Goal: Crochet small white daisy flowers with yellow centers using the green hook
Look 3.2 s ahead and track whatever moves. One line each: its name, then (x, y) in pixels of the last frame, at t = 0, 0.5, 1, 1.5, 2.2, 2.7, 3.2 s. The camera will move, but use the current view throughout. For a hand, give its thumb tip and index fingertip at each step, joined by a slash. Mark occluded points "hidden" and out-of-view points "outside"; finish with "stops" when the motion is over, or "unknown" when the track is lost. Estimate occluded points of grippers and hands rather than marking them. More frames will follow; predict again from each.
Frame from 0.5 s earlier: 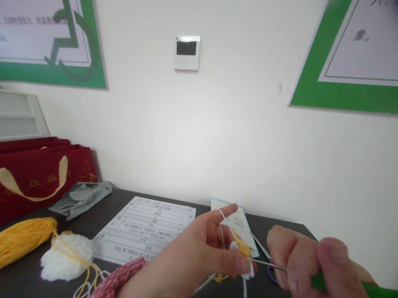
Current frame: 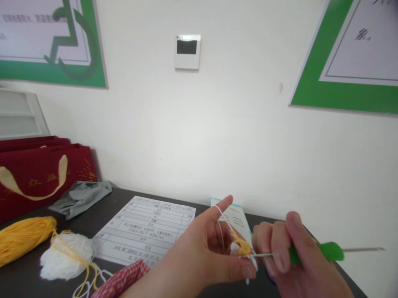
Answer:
green-handled crochet hook: (311, 253) (310, 248) (294, 292) outside (347, 266) (313, 252) outside
white and yellow crochet daisy: (243, 252) (242, 254) (247, 276) outside (250, 271) (244, 262) (248, 283)
left hand: (263, 278)/(231, 198) (261, 282)/(249, 216) outside/(258, 234) outside/(280, 267) (259, 289)/(261, 235) (250, 280)/(252, 221) outside/(272, 253)
right hand: (292, 215)/(283, 270) (289, 208)/(286, 266) outside unknown

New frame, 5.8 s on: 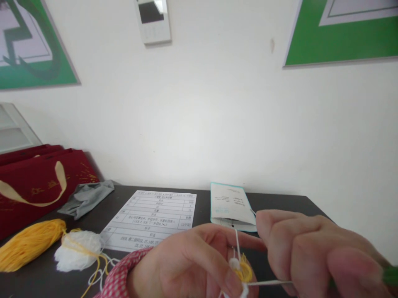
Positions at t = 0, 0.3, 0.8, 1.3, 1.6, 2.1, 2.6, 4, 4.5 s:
green-handled crochet hook: hidden (332, 234) (338, 244) (302, 221) (286, 219) (285, 218) (292, 217) (293, 215) (287, 216)
white and yellow crochet daisy: (241, 273) (239, 264) (230, 248) (231, 247) (230, 237) (226, 225) (225, 225) (232, 232) (232, 230)
left hand: outside/(276, 255) (242, 286)/(274, 247) (243, 267)/(241, 204) (243, 257)/(235, 197) (247, 258)/(231, 192) (245, 235)/(224, 187) (240, 229)/(222, 184) (244, 245)/(237, 197) (249, 244)/(236, 196)
right hand: (336, 233)/outside (296, 196)/(298, 297) (317, 202)/(291, 282) (274, 188)/(282, 257) (259, 188)/(268, 243) (264, 184)/(265, 234) (271, 182)/(271, 234) (268, 181)/(276, 239) (262, 185)/(271, 236)

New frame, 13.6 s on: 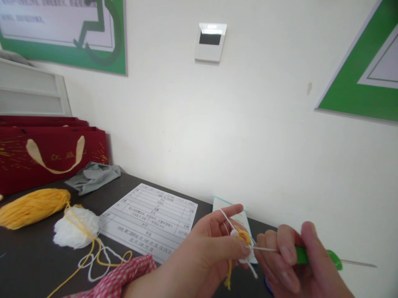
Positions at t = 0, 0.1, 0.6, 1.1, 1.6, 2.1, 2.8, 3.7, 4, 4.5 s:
green-handled crochet hook: (313, 257) (308, 254) (306, 252) (309, 252) (314, 254) (315, 255) (302, 248) (290, 245) (291, 245) (290, 249)
left hand: (260, 253)/(244, 208) (262, 253)/(244, 209) (260, 251)/(243, 209) (262, 244)/(242, 207) (260, 246)/(243, 206) (258, 246)/(243, 207) (260, 252)/(246, 210) (259, 246)/(244, 209) (257, 244)/(243, 208) (260, 249)/(242, 208)
right hand: (314, 226)/(287, 265) (311, 225)/(284, 261) (302, 220)/(281, 252) (296, 219)/(287, 255) (299, 218)/(289, 257) (301, 220)/(292, 261) (287, 218)/(285, 258) (276, 213)/(281, 252) (278, 213)/(281, 252) (283, 218)/(278, 249)

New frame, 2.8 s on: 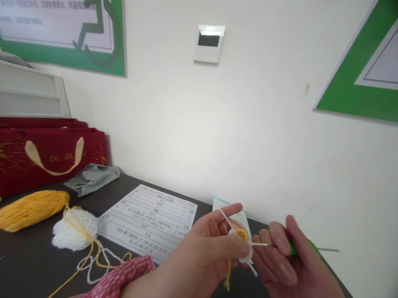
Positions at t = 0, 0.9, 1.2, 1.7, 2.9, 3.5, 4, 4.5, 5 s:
green-handled crochet hook: (300, 248) (288, 245) (290, 245) (289, 249) (317, 253) (302, 244) (307, 247) (309, 253) (297, 246)
white and yellow crochet daisy: (242, 244) (243, 244) (242, 244) (244, 241) (243, 245) (252, 258) (247, 259) (250, 259) (248, 251)
left hand: (259, 251)/(245, 210) (258, 246)/(243, 210) (256, 244)/(242, 208) (258, 249)/(241, 208) (259, 251)/(246, 210) (263, 272)/(268, 233) (254, 270)/(265, 228) (261, 267)/(264, 224) (265, 260)/(255, 216)
right hand: (286, 218)/(284, 258) (275, 213)/(279, 252) (277, 213)/(280, 252) (282, 218)/(277, 249) (294, 219)/(295, 264) (278, 215)/(287, 259) (283, 215)/(288, 263) (287, 220)/(285, 268) (279, 214)/(283, 255)

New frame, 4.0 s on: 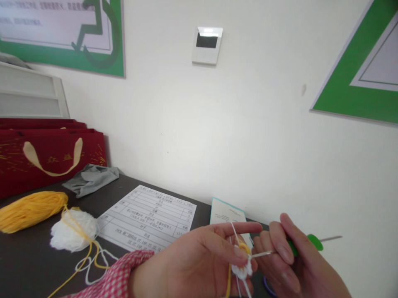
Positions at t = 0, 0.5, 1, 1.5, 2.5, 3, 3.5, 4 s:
green-handled crochet hook: (302, 246) (304, 251) (293, 245) (303, 245) (315, 255) (295, 245) (300, 250) hidden
white and yellow crochet daisy: (243, 258) (246, 258) (245, 250) (245, 251) (242, 264) (242, 259) (245, 250) (255, 262)
left hand: (250, 269)/(261, 228) (257, 266)/(261, 224) (260, 259)/(252, 216) (260, 261)/(253, 216) (247, 275)/(263, 237) (250, 266)/(263, 229) (256, 255)/(255, 220) (276, 271)/(247, 218)
right hand: (279, 214)/(284, 261) (283, 219)/(281, 266) (276, 214)/(280, 254) (283, 212)/(287, 254) (288, 220)/(289, 271) (276, 215)/(282, 263) (288, 218)/(282, 257) unknown

